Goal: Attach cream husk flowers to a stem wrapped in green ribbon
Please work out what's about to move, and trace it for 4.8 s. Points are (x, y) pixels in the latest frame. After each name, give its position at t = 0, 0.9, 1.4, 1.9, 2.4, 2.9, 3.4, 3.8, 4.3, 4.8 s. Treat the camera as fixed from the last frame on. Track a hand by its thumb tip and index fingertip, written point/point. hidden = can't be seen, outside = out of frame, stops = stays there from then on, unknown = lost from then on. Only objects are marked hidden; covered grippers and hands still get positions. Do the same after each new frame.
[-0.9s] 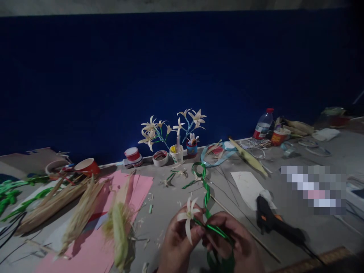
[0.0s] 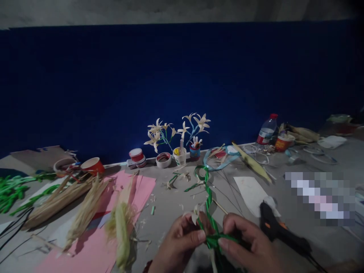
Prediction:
cream husk flower on a stem: (197, 216) (200, 219) (198, 220) (202, 224) (200, 224) (204, 218) (203, 219) (202, 219) (198, 215) (202, 217)
green ribbon strip: (222, 240) (220, 251) (229, 243) (231, 248) (226, 248) (228, 250) (231, 246) (223, 257) (230, 252) (224, 263)
left hand: (207, 235)/(206, 236) (211, 243)/(210, 241) (211, 239)/(208, 236) (217, 249)/(213, 243) (214, 248)/(211, 243) (210, 230)/(206, 234) (209, 240)/(208, 236) (209, 241)/(209, 240) (206, 230)/(201, 226) (207, 235)/(202, 220)
right hand: (218, 238)/(232, 243) (222, 238)/(220, 244) (217, 243)/(224, 243) (217, 253)/(219, 251) (213, 253)/(217, 251) (217, 237)/(216, 248) (216, 249)/(222, 245) (214, 249)/(221, 248) (217, 241)/(214, 245) (212, 241)/(217, 238)

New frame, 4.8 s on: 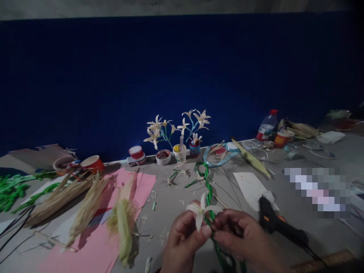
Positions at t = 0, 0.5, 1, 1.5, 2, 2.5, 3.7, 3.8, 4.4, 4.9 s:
cream husk flower on a stem: (202, 212) (205, 208) (202, 209) (203, 210) (209, 213) (207, 216) (205, 211) (208, 211) (208, 207) (207, 206)
green ribbon strip: (224, 255) (225, 254) (226, 253) (225, 256) (226, 257) (226, 259) (226, 256) (226, 256) (226, 245) (226, 255)
left hand: (208, 229)/(203, 214) (211, 226)/(207, 220) (209, 224)/(207, 225) (210, 229)/(208, 226) (212, 233)/(211, 229) (215, 234)/(210, 230) (213, 230)/(210, 225) (214, 229)/(214, 224) (214, 226)/(206, 221) (213, 228)/(211, 229)
right hand: (212, 234)/(217, 231) (215, 228)/(221, 235) (218, 232)/(222, 239) (213, 238)/(216, 239) (214, 237)/(220, 236) (215, 240)/(222, 237) (215, 235)/(222, 229) (216, 236)/(220, 228) (216, 229)/(223, 239) (215, 232)/(224, 235)

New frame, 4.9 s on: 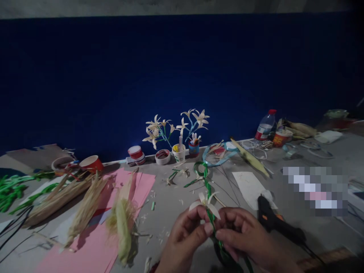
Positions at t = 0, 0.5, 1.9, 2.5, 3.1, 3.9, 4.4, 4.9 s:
green ribbon strip: (224, 253) (225, 242) (227, 238) (226, 232) (226, 249) (228, 237) (227, 244) (227, 251)
left hand: (211, 227)/(209, 228) (210, 224)/(206, 226) (208, 217)/(206, 225) (209, 221)/(204, 226) (214, 231)/(210, 232) (210, 218)/(206, 225) (214, 228)/(211, 231) (214, 229)/(211, 231)
right hand: (213, 231)/(222, 234) (212, 228)/(222, 237) (216, 225)/(218, 237) (215, 230)/(220, 235) (221, 239)/(223, 238) (218, 229)/(217, 236) (219, 238)/(225, 233) (214, 238)/(221, 236)

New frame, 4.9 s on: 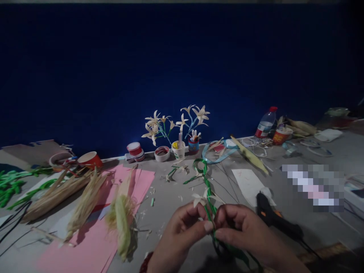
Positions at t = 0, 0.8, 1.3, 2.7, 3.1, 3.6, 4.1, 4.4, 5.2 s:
cream husk flower on a stem: (204, 202) (200, 197) (202, 200) (203, 200) (203, 195) (195, 199) (199, 199) stops
green ribbon strip: (226, 247) (229, 244) (228, 232) (226, 249) (225, 240) (227, 247) (229, 237) (231, 240) (228, 246)
left hand: (214, 226)/(211, 227) (210, 218)/(205, 224) (212, 223)/(208, 226) (209, 222)/(206, 222) (210, 217)/(205, 211) (212, 215)/(208, 217) (213, 218)/(206, 218) (215, 219)/(210, 217) (211, 218)/(211, 217)
right hand: (214, 234)/(221, 232) (215, 224)/(222, 230) (218, 229)/(223, 232) (209, 229)/(219, 235) (215, 221)/(216, 229) (213, 219)/(217, 222) (215, 225)/(219, 219) (214, 225)/(219, 221) (211, 228)/(217, 228)

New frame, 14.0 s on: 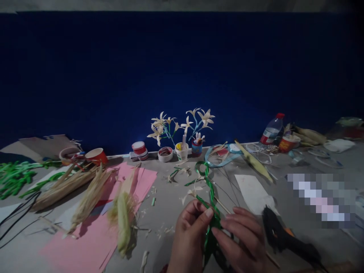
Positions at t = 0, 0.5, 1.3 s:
cream husk flower on a stem: (191, 197) (192, 202) (197, 220)
green ribbon strip: (214, 243) (217, 245) (245, 249)
left hand: (213, 209)/(205, 214) (211, 215)/(203, 222) (215, 229)/(215, 233)
right hand: (220, 226)/(214, 235) (227, 229)/(220, 240) (225, 232)/(234, 236)

